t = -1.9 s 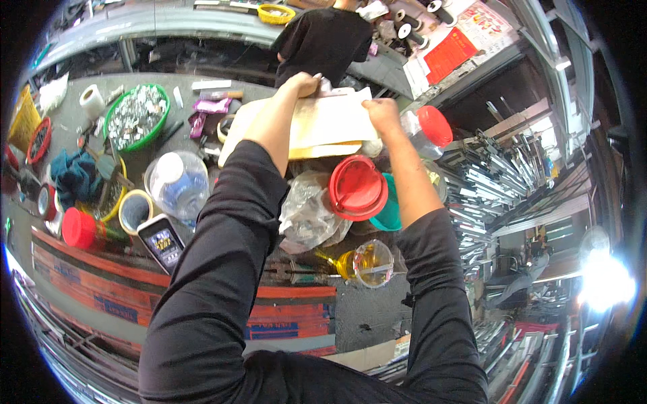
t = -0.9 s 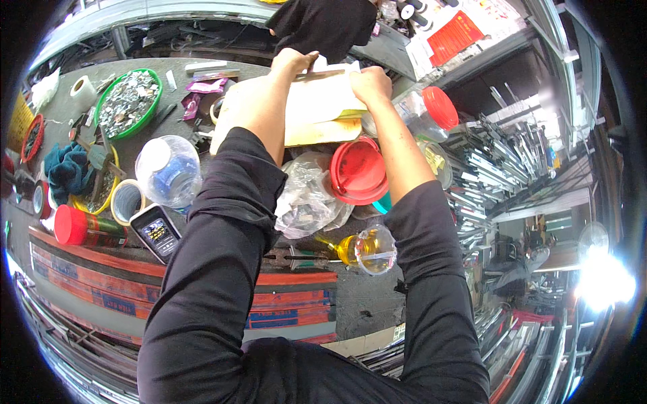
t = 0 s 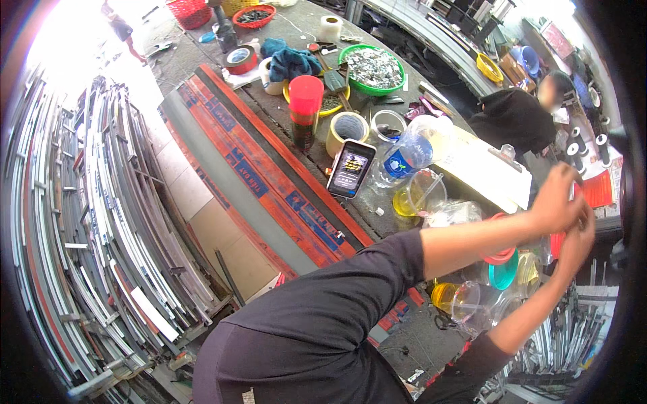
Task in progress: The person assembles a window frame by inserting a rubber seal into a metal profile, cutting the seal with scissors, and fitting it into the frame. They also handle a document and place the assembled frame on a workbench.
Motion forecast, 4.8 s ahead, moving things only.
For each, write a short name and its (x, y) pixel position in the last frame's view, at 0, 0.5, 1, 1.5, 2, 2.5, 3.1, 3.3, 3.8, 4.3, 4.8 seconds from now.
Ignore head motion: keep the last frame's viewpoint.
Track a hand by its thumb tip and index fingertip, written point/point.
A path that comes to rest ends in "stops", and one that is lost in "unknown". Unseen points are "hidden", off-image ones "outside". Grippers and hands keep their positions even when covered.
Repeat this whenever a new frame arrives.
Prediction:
rusty metal snips: (416, 267) (416, 267) (416, 267) (416, 267) (373, 345) (346, 383) (324, 339) hidden hidden hidden hidden
left hand: (574, 199)/(572, 183) (349, 271)/(357, 257) (187, 183)/(194, 183) (202, 151)/(200, 152) (250, 190)/(248, 165) (374, 293)/(383, 288) (364, 310)/(368, 307) (340, 311)/(340, 307) (336, 292)/(331, 290) (373, 279)/(372, 279) (348, 314)/(353, 308)
right hand: (576, 209)/(580, 200) (381, 312)/(384, 306) (338, 294)/(342, 291) (404, 271)/(421, 262) (404, 257)/(417, 250) (348, 373)/(349, 374) (319, 339)/(313, 339) (338, 332)/(333, 333) (365, 314)/(360, 316) (375, 295)/(370, 299) (375, 306)/(370, 309)

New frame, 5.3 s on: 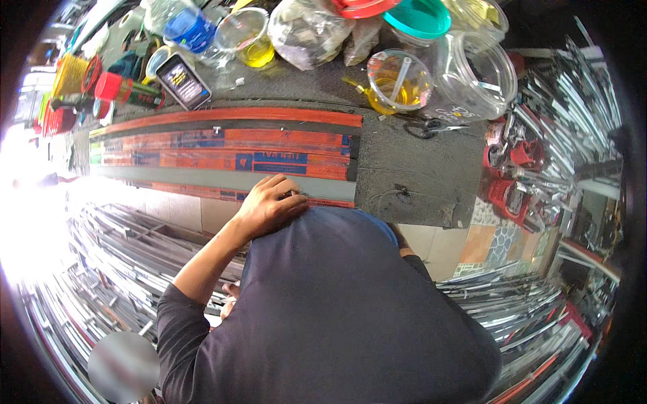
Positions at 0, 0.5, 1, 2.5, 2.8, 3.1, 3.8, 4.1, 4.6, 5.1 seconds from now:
rusty metal snips: hidden hidden (402, 234) (393, 187) (398, 198) (372, 218) (383, 226) (384, 228) (379, 226) (382, 222)
left hand: (303, 210)/(303, 201) (299, 210)/(298, 203) (297, 199)/(295, 194) (339, 210)/(343, 194) (334, 211)/(344, 193) (332, 212)/(343, 195) (333, 215)/(341, 198) (331, 215)/(339, 197) (330, 217)/(340, 198) (323, 219)/(336, 202)
right hand: (383, 216)/(382, 223) (377, 227)/(376, 236) (402, 225)/(393, 232) (369, 210)/(376, 199) (383, 226)/(391, 211) (379, 244)/(383, 226) (396, 245)/(403, 226) (399, 248)/(399, 230) (401, 243)/(403, 226) (407, 236)/(420, 218)

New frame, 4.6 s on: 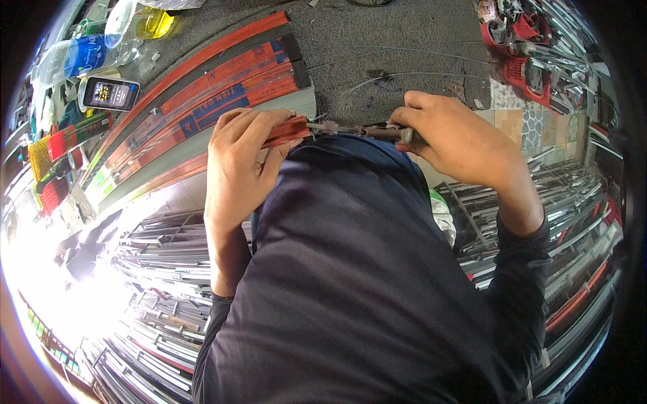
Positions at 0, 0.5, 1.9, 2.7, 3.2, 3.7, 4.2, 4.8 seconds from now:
rusty metal snips: (364, 131) (364, 124) (388, 30) (390, 18) stops
narrow red-brown metal profile: (177, 171) (180, 173) (185, 167) (185, 175) (182, 167) (137, 197) (125, 203) (166, 170)
thin translucent seal cord: (362, 85) (362, 85) (362, 85) (327, 119) hidden hidden hidden hidden
left hand: (288, 142)/(286, 114) (282, 147)/(286, 121) (268, 146)/(271, 119) (309, 148)/(316, 120) (186, 153)/(173, 148) (99, 205)/(102, 208) (105, 195)/(106, 197) (103, 197)/(107, 196)
right hand: (402, 145)/(398, 121) (404, 133)/(416, 104) (425, 58)/(428, 26) (344, 129)/(348, 121) (363, 111)/(373, 106) (322, 127)/(352, 124) (213, 173)/(255, 188) (260, 133)/(303, 147)

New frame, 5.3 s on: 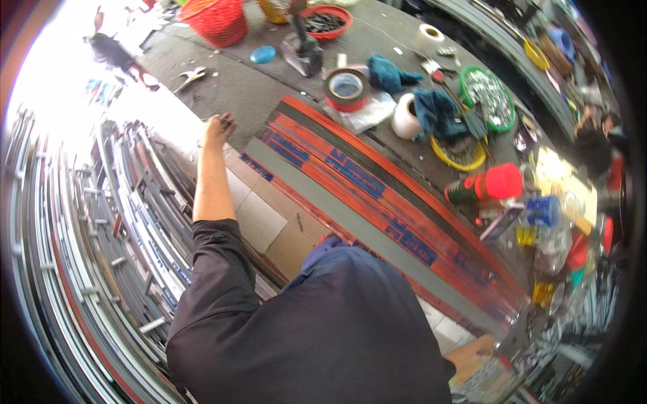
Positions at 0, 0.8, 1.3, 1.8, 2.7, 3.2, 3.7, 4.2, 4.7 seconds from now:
narrow red-brown metal profile: (344, 234) (380, 270) (345, 255) (346, 256) (342, 247) (341, 246) (339, 251) (336, 253) (389, 279)
thin translucent seal cord: hidden hidden (209, 98) (215, 89) (214, 107) (221, 107) hidden hidden hidden
left hand: (215, 115)/(221, 113) (213, 100)/(213, 102) (185, 96)/(189, 105) (193, 89)/(196, 97) (245, 137)/(249, 125) (248, 132)/(245, 131) (253, 134)/(250, 133) (250, 129)/(247, 127) (237, 116)/(232, 114)

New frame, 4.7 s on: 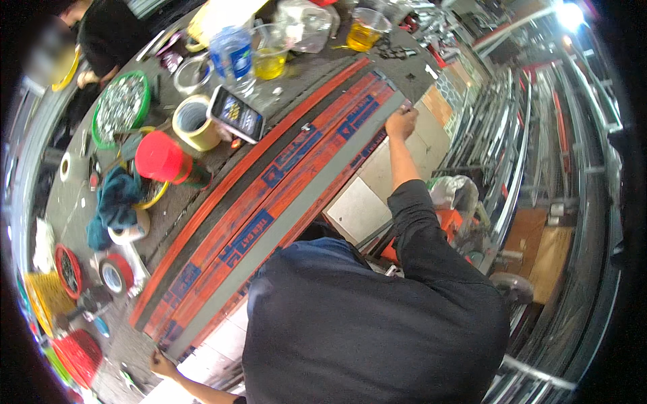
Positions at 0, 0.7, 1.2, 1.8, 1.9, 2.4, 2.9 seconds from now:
narrow red-brown metal profile: (308, 217) (335, 185) (389, 148) (396, 136) (393, 135) (353, 176) (336, 190)
thin translucent seal cord: hidden (405, 92) (402, 104) (413, 92) (407, 95) (416, 97) (418, 83)
left hand: (154, 348)/(153, 350) (264, 212)/(256, 204) (386, 128)/(387, 116) (386, 124)/(386, 113) (388, 125)/(388, 113) (398, 125)/(396, 111) (399, 123)/(395, 110)
right hand: (402, 105)/(408, 109) (394, 117)/(394, 108) (412, 110)/(411, 106) (414, 90)/(415, 80) (409, 88)/(408, 77) (422, 80)/(423, 76) (436, 59)/(439, 57)

